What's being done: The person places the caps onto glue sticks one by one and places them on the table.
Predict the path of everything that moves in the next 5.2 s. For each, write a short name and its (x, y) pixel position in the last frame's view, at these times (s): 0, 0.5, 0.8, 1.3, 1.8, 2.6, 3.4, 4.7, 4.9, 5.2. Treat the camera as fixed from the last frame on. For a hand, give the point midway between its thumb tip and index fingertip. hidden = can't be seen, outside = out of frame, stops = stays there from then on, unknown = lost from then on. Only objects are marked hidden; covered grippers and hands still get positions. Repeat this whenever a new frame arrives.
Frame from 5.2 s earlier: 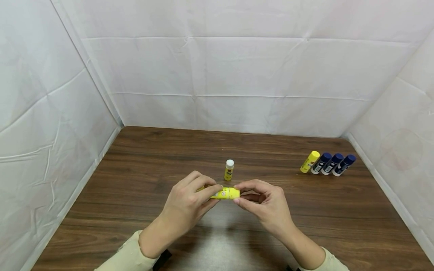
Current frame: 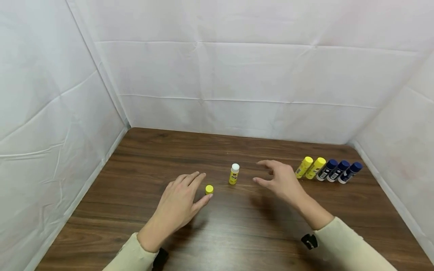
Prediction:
yellow glue stick: (234, 175) (234, 175) (234, 175) (234, 174) (235, 175) (241, 182) (240, 196) (244, 193) (244, 190) (247, 186)
left hand: (211, 183) (212, 181) (214, 181) (215, 180) (213, 182) (217, 187) stops
right hand: (256, 170) (240, 173) (237, 172) (235, 172) (236, 171) (240, 180) (241, 196) (243, 194) (245, 191) (246, 187)

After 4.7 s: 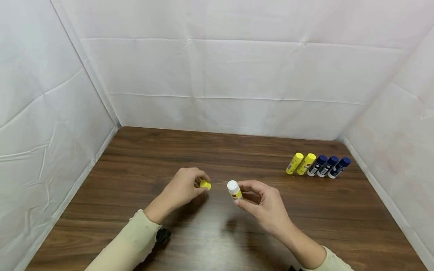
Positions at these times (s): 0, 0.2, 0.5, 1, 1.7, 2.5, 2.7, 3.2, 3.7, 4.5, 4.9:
yellow glue stick cap: (205, 185) (208, 184) (208, 187) (206, 187) (208, 186) (214, 187) (214, 188) (216, 189) (218, 191) stops
left hand: (211, 185) (213, 184) (210, 185) (207, 186) (210, 184) (215, 186) (216, 187) (218, 188) (220, 189) stops
right hand: (235, 192) (237, 189) (238, 185) (237, 186) (240, 185) (238, 188) (237, 188) stops

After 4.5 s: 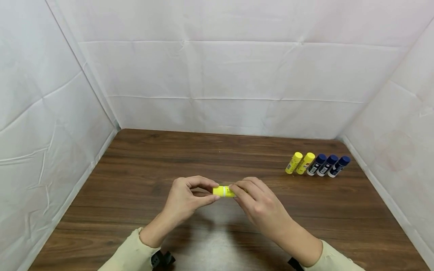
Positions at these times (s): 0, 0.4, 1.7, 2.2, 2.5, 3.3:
yellow glue stick: (231, 192) (231, 192) (229, 194) (230, 192) (225, 191) (252, 182)
yellow glue stick cap: (218, 191) (219, 191) (218, 192) (221, 191) (221, 190) (252, 173)
left hand: (221, 190) (221, 190) (221, 191) (226, 190) (227, 189) (220, 180)
right hand: (233, 190) (233, 189) (232, 192) (228, 190) (224, 189) (251, 172)

